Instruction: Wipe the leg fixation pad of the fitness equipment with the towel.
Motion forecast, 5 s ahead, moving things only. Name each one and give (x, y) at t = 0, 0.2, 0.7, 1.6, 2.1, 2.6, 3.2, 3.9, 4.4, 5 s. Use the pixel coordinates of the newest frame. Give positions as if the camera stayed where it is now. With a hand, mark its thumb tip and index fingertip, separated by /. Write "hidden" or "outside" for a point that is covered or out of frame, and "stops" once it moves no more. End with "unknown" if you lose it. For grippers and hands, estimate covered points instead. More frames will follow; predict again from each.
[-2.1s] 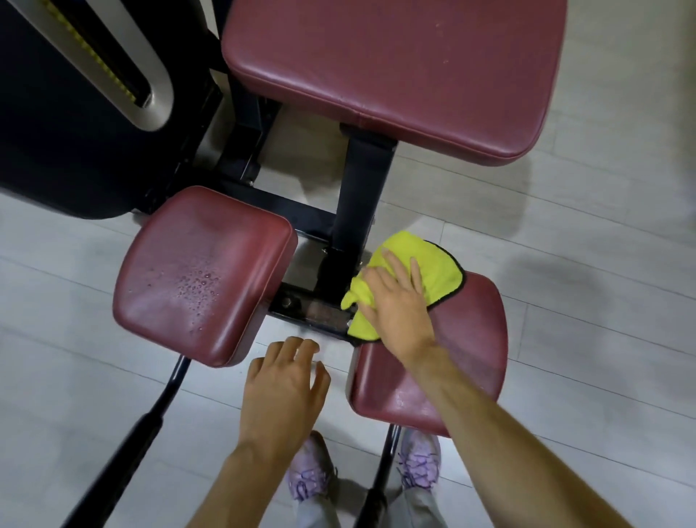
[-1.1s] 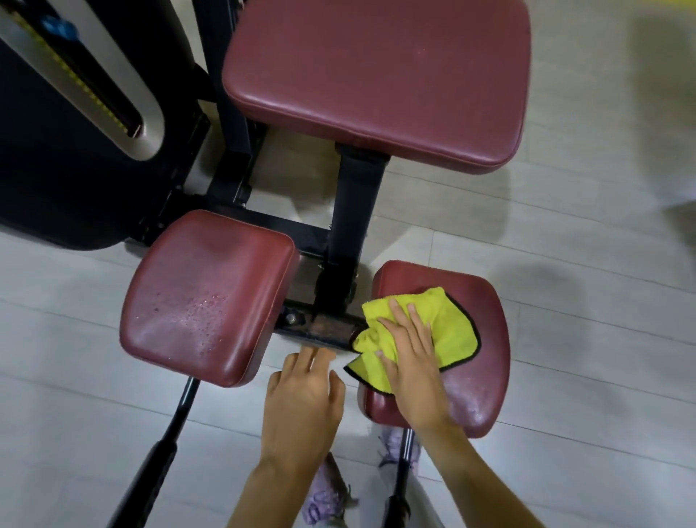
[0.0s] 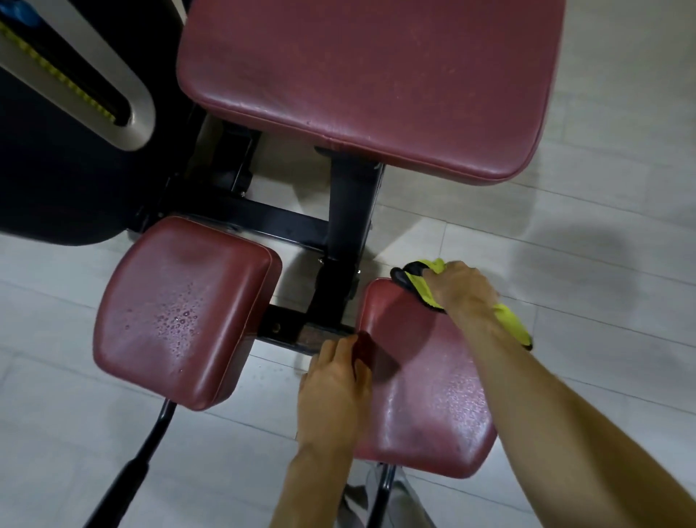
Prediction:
yellow towel with black trim: (446, 292) (403, 281) (499, 326) (505, 401) (460, 456) (353, 451) (295, 453) (361, 324) (362, 292) (332, 422)
left hand: (361, 359)/(360, 337) (369, 363)/(365, 334) (378, 368)/(368, 337) (375, 377)/(366, 339) (335, 385)/(339, 345) (266, 412)/(270, 380) (202, 450)/(206, 418) (196, 459)/(207, 435) (214, 419)/(224, 399) (199, 420)/(212, 403)
right hand: (430, 267)/(448, 277) (377, 251)/(399, 268) (499, 294)/(492, 315) (519, 384)/(505, 387) (478, 460)/(475, 467) (379, 458)/(357, 435) (316, 473)/(268, 458) (349, 380)/(349, 346) (344, 323)/(347, 297) (313, 493)/(316, 464)

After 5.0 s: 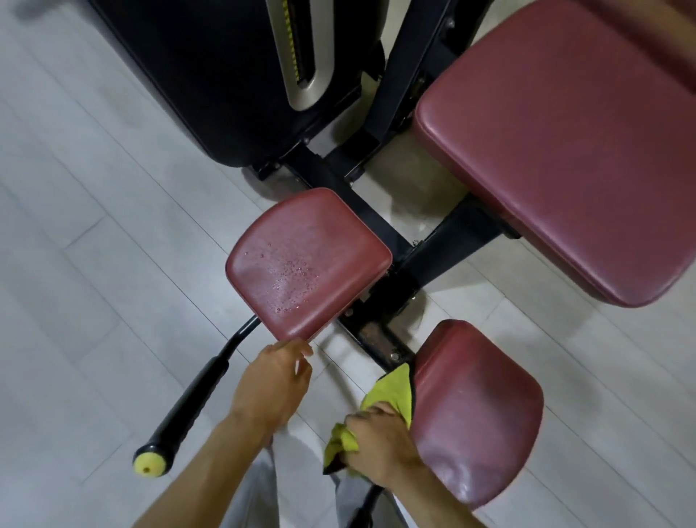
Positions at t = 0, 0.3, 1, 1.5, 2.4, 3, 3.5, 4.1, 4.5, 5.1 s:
yellow towel with black trim: (378, 412) (346, 362) (314, 294) (322, 276) (285, 276) (294, 210) (297, 205) (308, 198) (331, 203) (362, 236)
left hand: (302, 357)/(311, 348) (274, 331)/(283, 325) (184, 330)/(200, 318) (208, 292)/(212, 272) (196, 284)/(210, 264) (183, 283)/(196, 268) (192, 277)/(205, 257) (231, 280)/(234, 249) (221, 294)/(234, 250) (217, 289)/(234, 247)
right hand: (344, 456)/(352, 435) (339, 356)/(341, 356) (279, 322)/(295, 282) (277, 303)/(290, 263) (240, 319)/(229, 264) (244, 219)/(260, 213) (262, 202)/(278, 203) (298, 181)/(311, 190) (332, 183)/(337, 199) (367, 222)/(383, 233)

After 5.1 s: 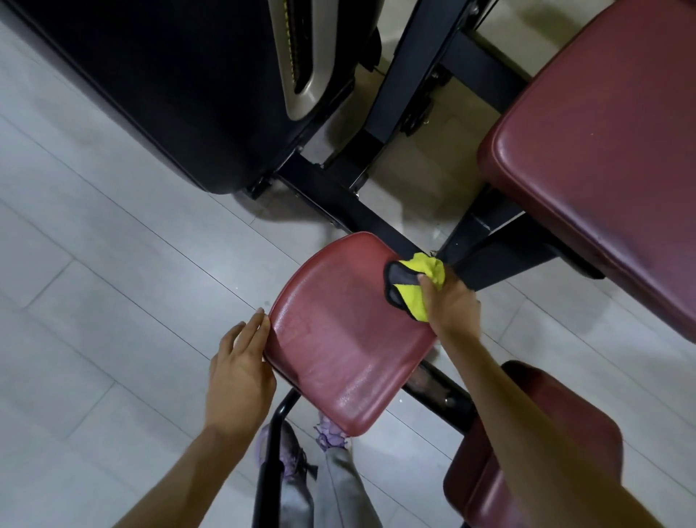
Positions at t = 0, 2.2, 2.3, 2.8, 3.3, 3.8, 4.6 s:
yellow towel with black trim: (414, 284) (276, 359) (277, 348) (262, 353) (278, 313) (354, 241) (367, 472)
left hand: (255, 375)/(266, 320) (208, 469)/(220, 406) (198, 472)/(208, 410) (183, 467)/(189, 404) (184, 464)/(194, 406) (225, 413)/(233, 365) (241, 438)/(243, 393)
right hand: (423, 271)/(436, 277) (251, 367)/(273, 321) (236, 381)/(302, 337) (268, 364)/(262, 343) (265, 380)/(268, 362) (358, 243)/(360, 221) (355, 523)/(349, 498)

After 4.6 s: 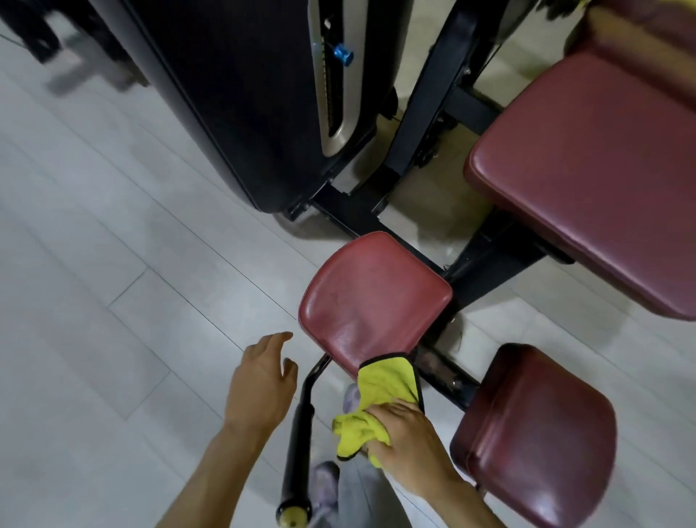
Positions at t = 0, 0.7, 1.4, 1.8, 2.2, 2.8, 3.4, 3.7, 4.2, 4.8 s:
yellow towel with black trim: (380, 403) outside hidden hidden hidden outside outside outside (570, 189) (601, 213)
left hand: (287, 362)/(288, 333) outside unknown
right hand: (369, 437)/(365, 424) outside unknown

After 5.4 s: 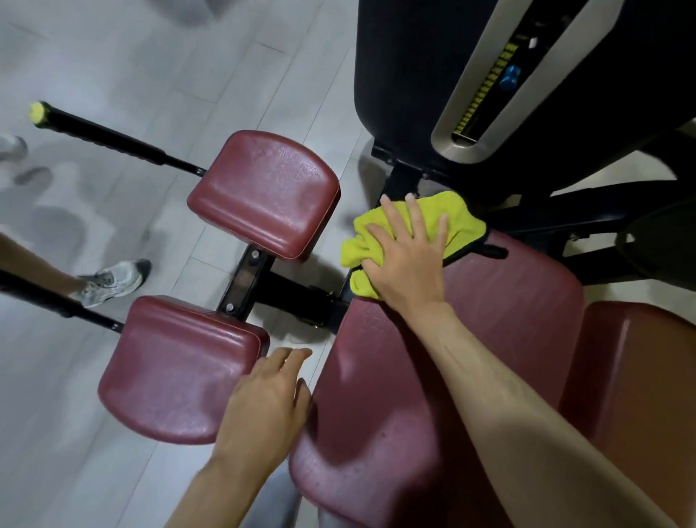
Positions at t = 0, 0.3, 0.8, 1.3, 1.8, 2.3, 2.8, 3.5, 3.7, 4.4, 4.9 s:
yellow towel with black trim: (415, 236) (364, 373) (390, 327) (361, 465) (393, 463) (434, 410) outside (427, 502) (441, 465) (517, 321) (525, 308)
left hand: (301, 382)/(309, 357) (278, 403)/(289, 379) (228, 447)/(242, 418) (246, 444)/(264, 415) (282, 445)/(296, 415) (306, 443)/(321, 405) (317, 440)/(330, 410) (324, 405)/(334, 366) (347, 377)/(353, 336) (385, 312)/(376, 277) (394, 297)/(370, 263)
right hand: (367, 261)/(373, 233) (311, 417)/(315, 355) (340, 342)/(352, 295) (318, 496)/(320, 428) (340, 482)/(367, 421) (380, 409)/(414, 356) outside/(447, 492) (364, 508)/(409, 450) (378, 465)/(420, 404) (467, 347)/(504, 283) (491, 331)/(532, 271)

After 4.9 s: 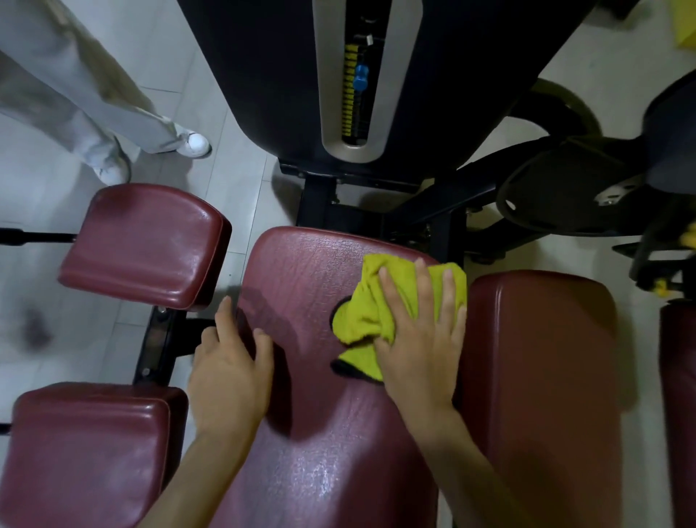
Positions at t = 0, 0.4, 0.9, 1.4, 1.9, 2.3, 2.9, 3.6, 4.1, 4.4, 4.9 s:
yellow towel with black trim: (394, 308) (406, 273) outside (415, 460) (415, 418) (426, 289) (291, 240) (302, 236) (242, 290) (246, 272) (213, 465)
left hand: (260, 332)/(229, 303) (231, 348)/(226, 317) (216, 442)/(211, 403) (215, 448)/(215, 413) (218, 397)/(215, 365) (227, 362)/(230, 337) (221, 355)/(215, 328) (207, 355)/(213, 330) (163, 367)/(176, 351) (149, 378)/(161, 363) (94, 415)/(108, 402)
right hand: (371, 339)/(389, 270) (407, 285)/(436, 243) outside (410, 478)/(463, 446) (414, 432)/(468, 400) (431, 294)/(456, 270) (278, 227)/(296, 222) (292, 218)/(316, 227) (204, 311)/(251, 289) (221, 278)/(254, 263) outside/(224, 488)

